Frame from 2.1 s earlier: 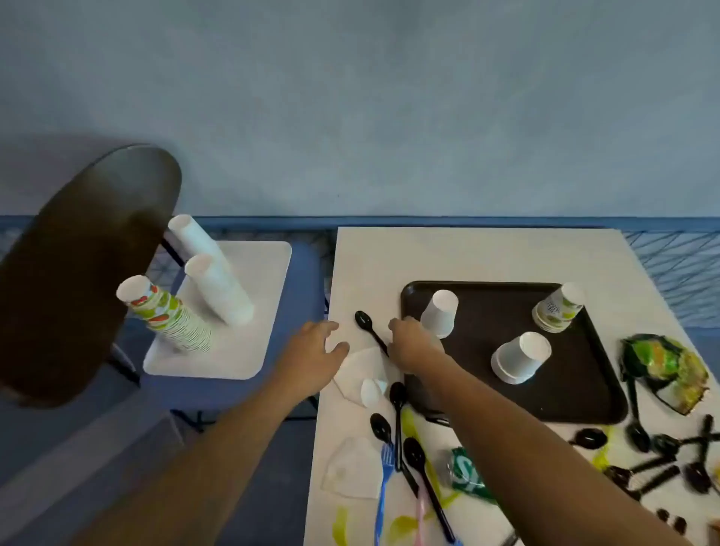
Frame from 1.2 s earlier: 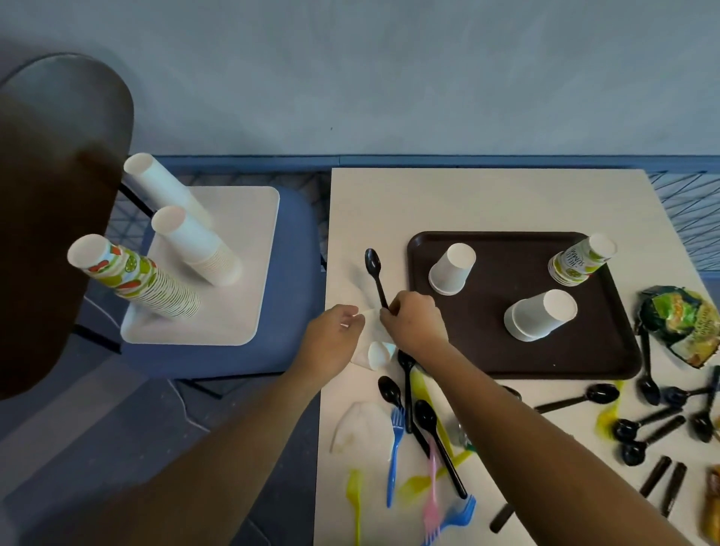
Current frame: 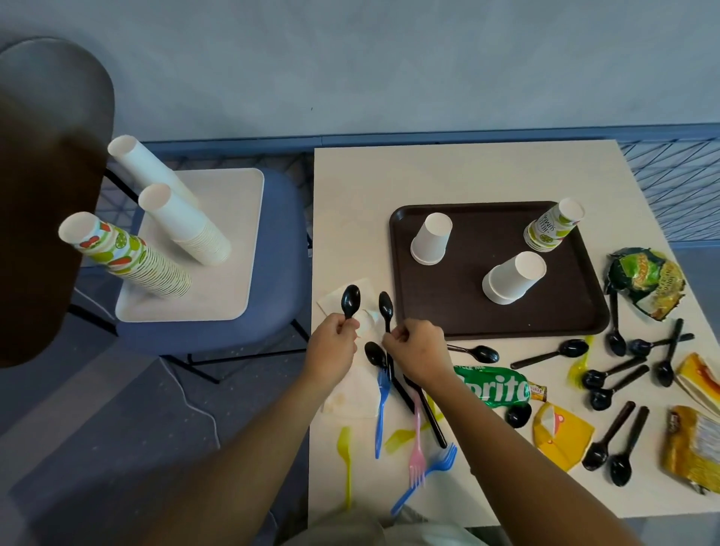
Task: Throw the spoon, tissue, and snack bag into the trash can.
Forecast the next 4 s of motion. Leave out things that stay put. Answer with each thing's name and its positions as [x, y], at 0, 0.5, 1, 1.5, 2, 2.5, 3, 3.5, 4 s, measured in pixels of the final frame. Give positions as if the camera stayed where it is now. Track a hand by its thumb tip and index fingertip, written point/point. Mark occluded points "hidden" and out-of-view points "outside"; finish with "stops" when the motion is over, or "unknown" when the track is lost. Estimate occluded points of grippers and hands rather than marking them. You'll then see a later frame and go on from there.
black plastic spoon: [349, 312] [351, 321] [339, 325] [338, 326] [343, 323] [331, 324] [314, 322] [323, 327] [455, 411]
black plastic spoon: [388, 326] [368, 347] [353, 354] [350, 357] [352, 354] [337, 344] [320, 342] [328, 346] [436, 402]
black plastic spoon: [430, 414] [430, 414] [417, 387] [406, 362] [395, 339] [398, 310] [354, 299] [400, 293] [622, 452]
white tissue: [351, 304] [351, 304] [351, 304] [351, 304] [351, 304] [351, 304] [361, 301] [370, 299] [566, 439]
left hand: [348, 322]/[359, 328] [368, 321]/[378, 333] [350, 323]/[362, 339] [350, 324]/[361, 344] [355, 321]/[364, 343] [345, 319]/[350, 344] [325, 317]/[326, 341] [335, 341]/[340, 354] [496, 473]/[516, 484]
right hand: [390, 339]/[395, 347] [388, 352]/[388, 358] [407, 372]/[406, 371] [404, 367]/[398, 358] [407, 357]/[407, 353] [401, 333]/[405, 325] [334, 324]/[367, 294] [373, 306]/[394, 305] [609, 463]/[609, 472]

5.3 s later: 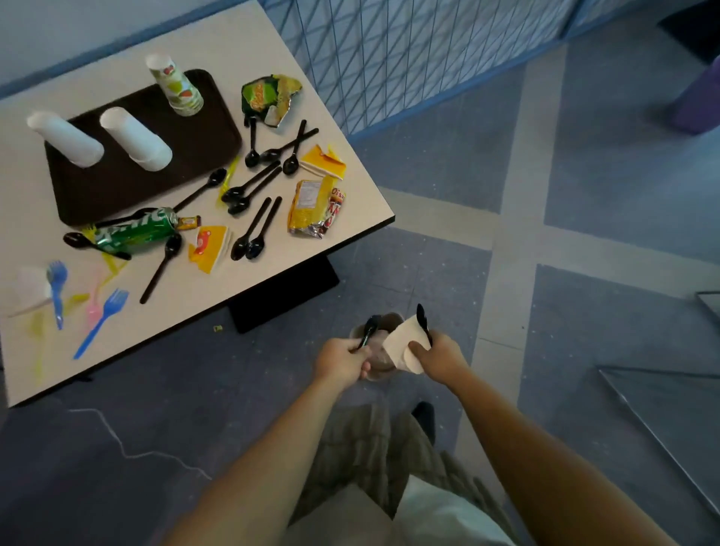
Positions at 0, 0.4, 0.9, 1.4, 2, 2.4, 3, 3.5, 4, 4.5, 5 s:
black plastic spoon: [366, 334] [371, 350] [379, 351] [379, 351] [379, 351] hidden hidden hidden hidden hidden hidden
black plastic spoon: [363, 339] [369, 354] [379, 345] [379, 345] [379, 345] hidden hidden hidden hidden hidden hidden
black plastic spoon: [424, 324] [409, 331] [386, 339] [386, 339] [386, 339] hidden hidden hidden hidden hidden hidden
white tissue: [404, 343] [395, 351] [380, 352] [380, 352] [380, 352] hidden hidden hidden hidden hidden hidden
yellow snack bag: [314, 206] [314, 206] [314, 206] [314, 206] [312, 206] [313, 212] [233, 159] [221, 141] [220, 152] [215, 150] [197, 129]
flattened yellow paper cup: [323, 162] [323, 162] [323, 162] [323, 162] [323, 162] [323, 162] [323, 162] [319, 153] [328, 175] [304, 139] [216, 126]
left hand: [364, 350]/[371, 353] [374, 355]/[377, 360] [372, 343]/[360, 335] [351, 292]/[341, 282] [241, 211]/[237, 203] [199, 175]/[202, 171] [203, 131]/[212, 142] [194, 117]/[196, 121] [194, 128]/[197, 129] [190, 123]/[195, 122] [164, 92]/[189, 98]
right hand: [411, 342]/[422, 337] [404, 345]/[414, 341] [399, 352]/[402, 347] [384, 306]/[380, 296] [297, 200]/[331, 188] [294, 206]/[331, 188] [210, 142]/[244, 119] [284, 134]/[303, 110] [308, 181]/[317, 152] [278, 126]/[282, 115] [180, 111]/[195, 90]

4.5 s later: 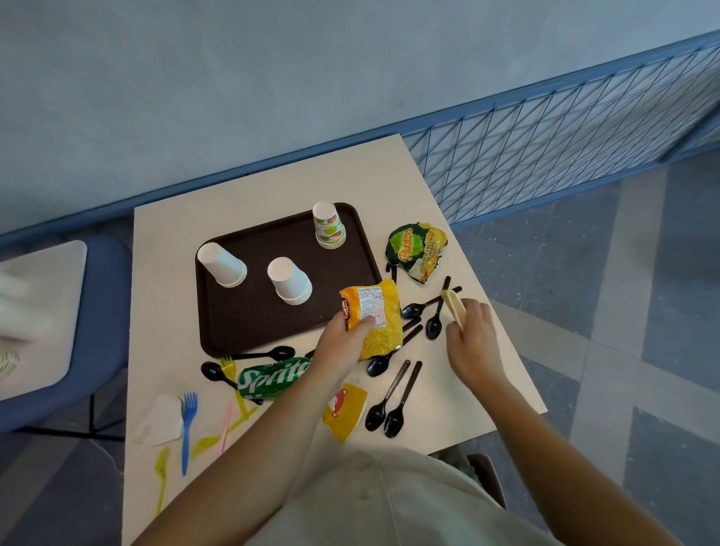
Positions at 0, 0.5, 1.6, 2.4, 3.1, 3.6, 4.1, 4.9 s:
yellow snack bag: [372, 317] [364, 301] [358, 285] [362, 283] [343, 306] hidden hidden hidden
flattened yellow paper cup: [454, 308] [379, 296] [351, 309] [359, 303] [349, 329] [344, 348] stops
green snack bag: [416, 250] [416, 250] [412, 248] [389, 245] [350, 289] [356, 309] [353, 307] [355, 301]
black plastic spoon: [438, 311] [438, 311] [438, 311] [438, 311] [438, 311] [438, 311] [435, 323] [449, 322]
black plastic spoon: [426, 304] [426, 304] [426, 304] [426, 304] [426, 304] [426, 304] [418, 301] [445, 306]
left hand: [372, 314]/[373, 307] [361, 291]/[378, 291] [346, 285]/[349, 282] [353, 282]/[357, 278] [348, 293]/[356, 293] [337, 319]/[341, 314] stops
right hand: [455, 322]/[456, 307] [377, 319]/[387, 287] [391, 264]/[400, 221] [407, 261]/[406, 225] [366, 310]/[355, 279] [433, 280]/[420, 265] [434, 299]/[428, 293] [456, 323]/[453, 307]

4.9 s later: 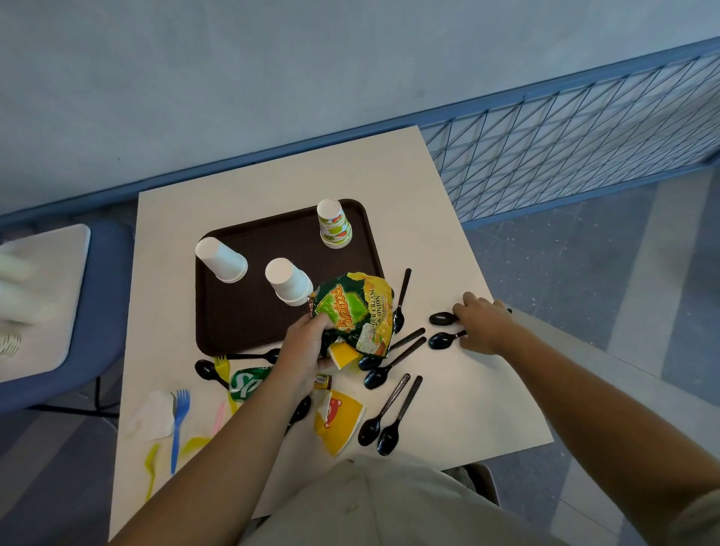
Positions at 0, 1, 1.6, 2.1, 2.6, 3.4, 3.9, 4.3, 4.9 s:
yellow snack bag: hidden hidden hidden hidden hidden hidden hidden [460, 506] outside
flattened yellow paper cup: [342, 353] [327, 362] [331, 381] [291, 479] outside outside outside hidden hidden
green snack bag: [354, 311] [335, 317] [335, 333] [298, 428] outside outside outside [480, 524] [495, 540]
black plastic spoon: [454, 337] [397, 305] [419, 294] [397, 407] outside outside outside hidden hidden
black plastic spoon: [452, 319] [399, 301] [414, 290] [383, 398] outside outside outside hidden hidden
black plastic spoon: [401, 303] [386, 313] [423, 295] [396, 434] outside outside outside hidden hidden
left hand: [331, 327]/[337, 319] [314, 336]/[319, 330] [315, 353]/[321, 347] [275, 445]/[280, 434] outside outside outside [481, 521]/[463, 516] outside/[467, 528]
right hand: [462, 338]/[460, 320] [414, 298]/[405, 296] [428, 305]/[427, 312] [393, 406]/[381, 413] outside outside outside [491, 529]/[490, 525] outside/[501, 527]

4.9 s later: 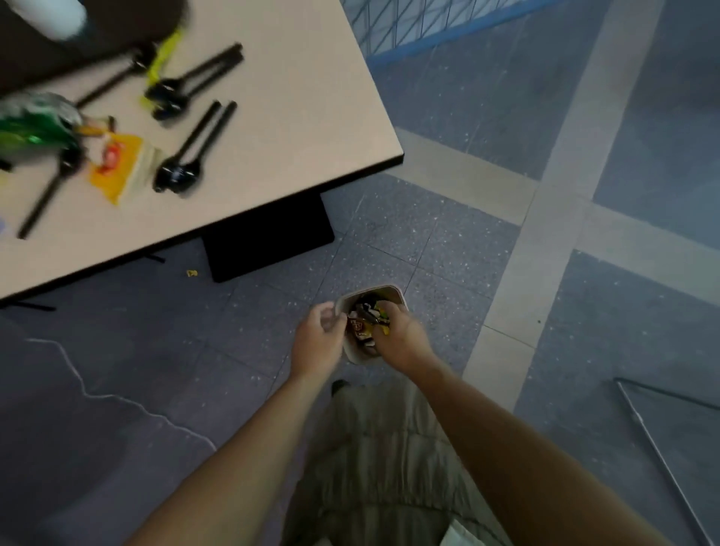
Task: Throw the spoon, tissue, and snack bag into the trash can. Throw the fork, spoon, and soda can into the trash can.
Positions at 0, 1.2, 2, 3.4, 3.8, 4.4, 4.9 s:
black plastic spoon: [201, 150] [212, 130] [0, 33] outside outside outside outside
black plastic spoon: [183, 150] [183, 150] [184, 152] outside outside outside outside
black plastic spoon: [193, 89] [193, 89] [193, 89] [128, 67] [138, 122] [45, 21] [92, 98]
flattened yellow paper cup: [122, 165] [122, 165] [122, 165] [122, 165] [122, 165] [73, 133] [39, 134]
left hand: [343, 313]/[334, 304] outside/[3, 30] outside/[21, 12] outside/[16, 69] outside outside outside
right hand: [375, 326]/[380, 306] [216, 123]/[216, 115] [183, 131]/[187, 127] [131, 62]/[140, 65] [129, 139]/[147, 141] [12, 11]/[31, 51] [85, 105]/[100, 110]

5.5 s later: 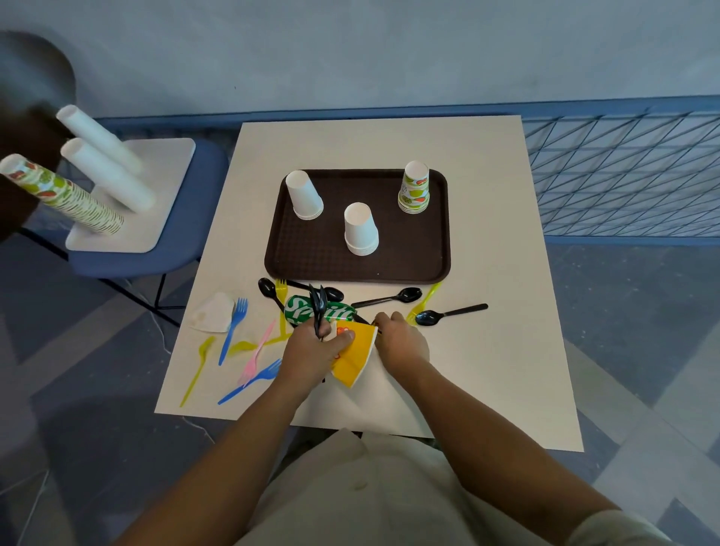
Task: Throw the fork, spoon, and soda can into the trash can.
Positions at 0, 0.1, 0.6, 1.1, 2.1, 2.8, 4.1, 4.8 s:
black plastic spoon: [317, 314] [319, 315] [331, 307] [338, 306] [338, 307] [319, 323] outside [472, 545]
black plastic spoon: [322, 310] [324, 310] [337, 303] [344, 302] [343, 303] [324, 319] outside [478, 542]
black plastic spoon: [366, 322] [363, 323] [444, 282] [444, 300] [431, 298] [413, 313] outside outside
black plastic spoon: [447, 313] [447, 313] [447, 313] [447, 301] [434, 300] [403, 318] outside outside
flattened yellow paper cup: [353, 351] [355, 353] [365, 345] [370, 344] [371, 343] [352, 362] outside outside
yellow plastic fork: [423, 304] [423, 304] [423, 304] [423, 304] [423, 309] [389, 326] outside outside
black plastic spoon: [391, 298] [391, 298] [391, 298] [391, 298] [405, 280] [402, 323] stops
left hand: [349, 328]/[323, 339] [350, 330]/[326, 339] [362, 323]/[337, 331] [367, 321]/[345, 326] [367, 321]/[344, 328] [350, 341]/[324, 348] outside outside
right hand: [383, 337]/[382, 324] [389, 344]/[381, 327] [449, 295]/[453, 297] [456, 309]/[459, 314] [441, 309]/[436, 302] [426, 329]/[432, 329] outside outside

